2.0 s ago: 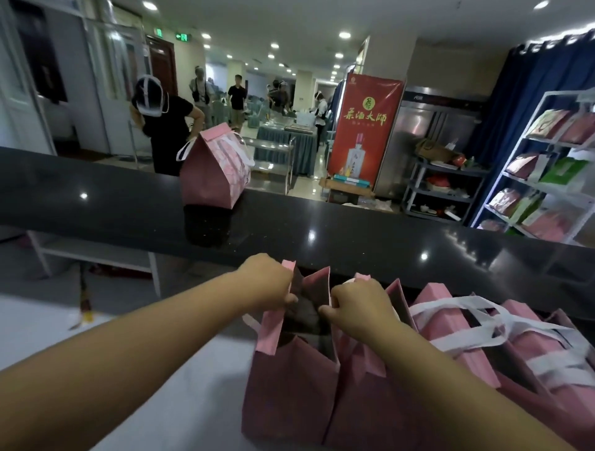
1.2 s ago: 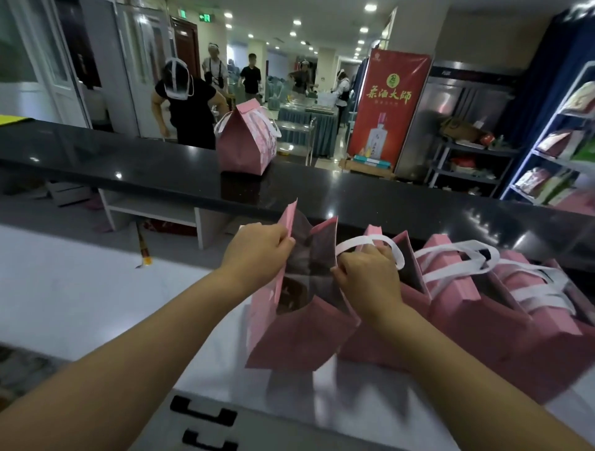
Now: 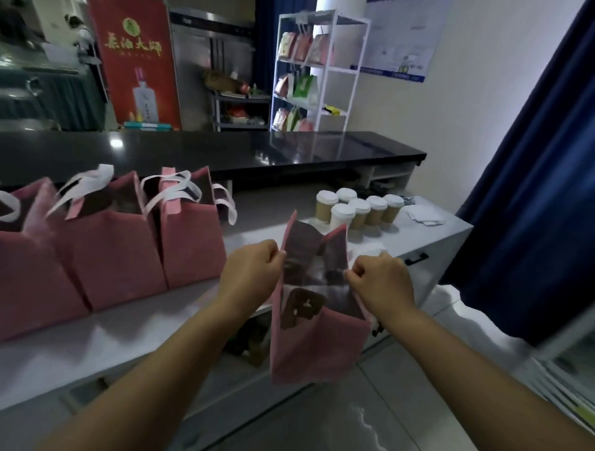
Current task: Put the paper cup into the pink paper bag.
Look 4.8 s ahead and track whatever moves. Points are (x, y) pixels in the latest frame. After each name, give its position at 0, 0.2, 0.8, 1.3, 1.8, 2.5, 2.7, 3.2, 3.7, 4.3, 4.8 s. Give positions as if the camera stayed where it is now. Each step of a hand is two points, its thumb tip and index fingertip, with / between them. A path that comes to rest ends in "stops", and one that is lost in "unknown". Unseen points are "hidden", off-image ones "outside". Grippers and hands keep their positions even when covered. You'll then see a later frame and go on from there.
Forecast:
pink paper bag with white handles: (316, 312) (339, 289) (308, 216) (302, 198) (308, 196) (310, 196) (308, 195) (303, 190) (299, 188) (308, 192) (319, 193)
white paper cup with white lid: (341, 218) (341, 218) (341, 218) (341, 218) (336, 217) (326, 129) (301, 147) (283, 208) (278, 211) (285, 202) (285, 202)
left hand: (282, 247)/(272, 265) (310, 231)/(304, 248) (285, 174)/(282, 187) (278, 167)/(275, 179) (288, 165)/(285, 176) (290, 163)/(286, 169) (287, 163)/(283, 170) (277, 165)/(276, 172) (270, 167)/(268, 174) (274, 175)/(279, 173) (312, 180)/(296, 167)
right hand: (346, 270)/(357, 280) (372, 255)/(380, 264) (323, 183)/(330, 190) (323, 167)/(326, 168) (341, 216)/(337, 199) (333, 133)/(333, 114) (313, 147)/(300, 125) (292, 203)/(270, 191) (281, 204)/(261, 198) (289, 151)/(283, 150) (333, 194)/(322, 188)

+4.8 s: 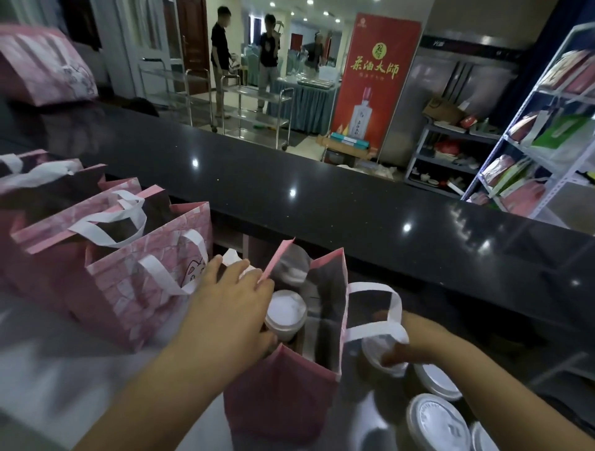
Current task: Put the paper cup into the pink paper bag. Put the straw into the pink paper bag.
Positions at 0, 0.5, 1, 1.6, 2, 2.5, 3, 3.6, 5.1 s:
pink paper bag with white handles: (288, 358) (289, 358) (290, 362) (289, 366) (290, 373) (301, 367) (306, 365) (292, 347) (292, 347)
brown paper cup with white lid: (383, 353) (389, 309) (319, 265) (260, 352) (255, 367) (275, 356) (298, 346) stops
left hand: (280, 323)/(278, 275) (290, 362)/(275, 280) (273, 382)/(268, 270) (238, 384)/(242, 269) (235, 379)/(243, 266) (245, 354)/(262, 257) (261, 360)/(294, 276) (563, 433)/(549, 389) outside
right hand: (381, 362)/(378, 330) (386, 335)/(381, 276) (327, 299)/(301, 222) (266, 371)/(246, 315) (265, 379)/(240, 326) (284, 361)/(261, 322) (313, 254)/(303, 250) outside outside

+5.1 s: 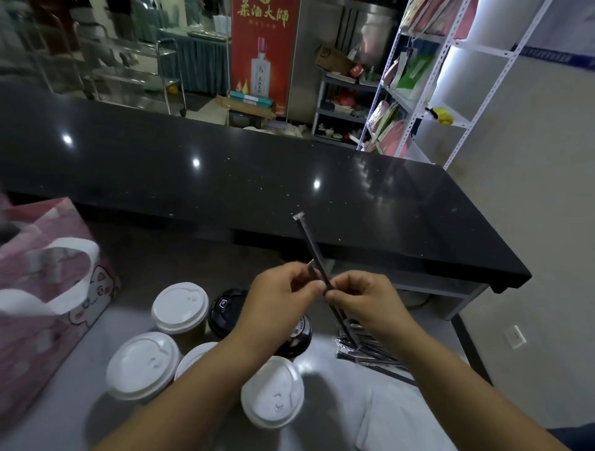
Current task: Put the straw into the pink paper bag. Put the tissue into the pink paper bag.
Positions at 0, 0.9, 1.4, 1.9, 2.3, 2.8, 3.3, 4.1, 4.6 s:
pink paper bag with white handles: (42, 312) (42, 312) (59, 339) (91, 338) (50, 299) stops
wrapped black straws: (324, 277) outside outside outside outside hidden hidden hidden hidden
white tissue: hidden hidden hidden hidden hidden hidden (405, 439) outside (351, 354)
left hand: (321, 284)/(323, 283) outside outside outside (46, 276)/(67, 231) (324, 371)/(339, 344) (366, 426)/(377, 399) (407, 419)/(404, 418) (347, 324)/(345, 336)
right hand: (323, 295)/(324, 294) outside outside outside (88, 238)/(68, 244) (380, 377)/(369, 381) outside/(395, 444) (424, 446)/(426, 444) (347, 333)/(355, 329)

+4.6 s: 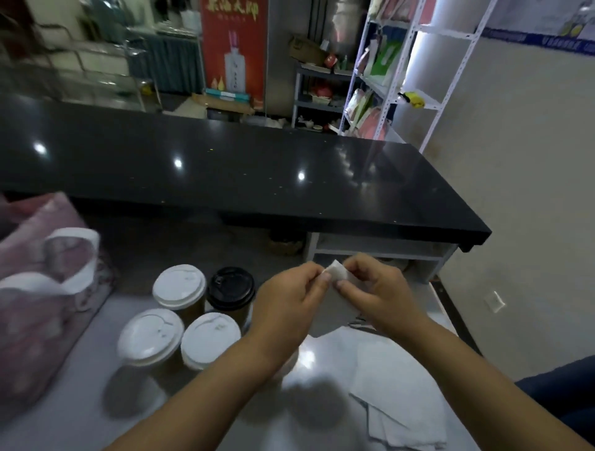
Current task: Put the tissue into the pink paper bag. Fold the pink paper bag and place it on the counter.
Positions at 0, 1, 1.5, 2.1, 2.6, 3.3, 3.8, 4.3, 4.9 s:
pink paper bag with white handles: (42, 298) (109, 299) (118, 301) (117, 305) (120, 304) (118, 313) (115, 316) (111, 316) (112, 312)
white tissue: (333, 296) outside outside outside hidden hidden hidden hidden hidden
left hand: (329, 274)/(328, 286) outside outside outside outside outside outside outside outside
right hand: (330, 284)/(337, 279) outside outside outside outside (2, 253)/outside (13, 257)/outside outside outside

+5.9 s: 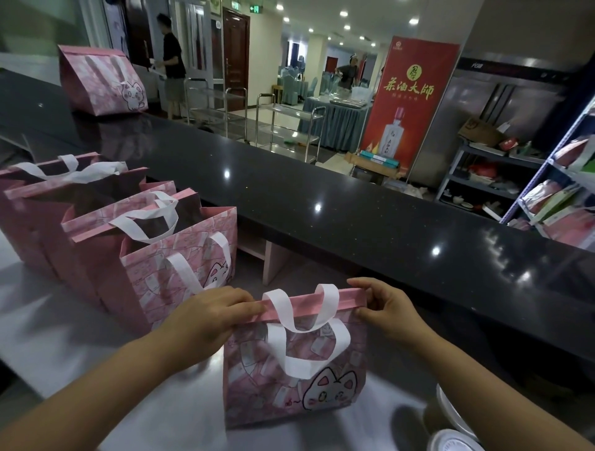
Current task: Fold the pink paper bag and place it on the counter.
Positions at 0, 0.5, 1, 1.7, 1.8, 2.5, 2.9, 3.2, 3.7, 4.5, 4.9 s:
pink paper bag with white handles: (296, 358) (293, 362) (286, 365) (269, 364) (263, 363) outside outside outside outside outside outside
left hand: (245, 332)/(262, 314) (251, 309)/(254, 310) (289, 302)/(287, 291) (268, 333)/(254, 327) (263, 334)/(247, 329) (230, 385)/(242, 384) outside outside outside outside outside
right hand: (354, 312)/(347, 284) (336, 306)/(340, 306) (302, 307)/(299, 290) (301, 301)/(320, 311) (300, 288)/(314, 296) (328, 403)/(330, 387) outside/(281, 418) outside/(223, 439) outside outside outside

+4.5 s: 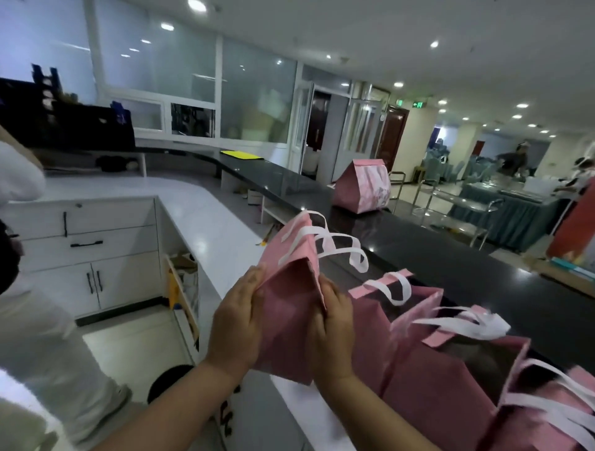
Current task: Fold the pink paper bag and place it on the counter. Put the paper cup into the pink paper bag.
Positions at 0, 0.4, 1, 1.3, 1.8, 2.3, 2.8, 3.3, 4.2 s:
pink paper bag with white handles: (291, 302) (328, 225) (334, 170) (337, 156) (347, 185) (363, 181) stops
left hand: (264, 287)/(265, 261) (312, 215)/(313, 203) (343, 160)/(350, 158) (346, 150)/(354, 145) (346, 203)/(346, 194) (356, 190)/(354, 191) (359, 187)/(363, 181) (370, 184)/(377, 182) (397, 257)/(410, 239)
right hand: (316, 307)/(317, 273) (347, 238)/(349, 216) (367, 172)/(361, 177) (372, 158)/(370, 157) (370, 213)/(382, 201) (384, 202)/(396, 206) (383, 195)/(394, 185) (383, 198)/(388, 184) (434, 245)/(444, 233)

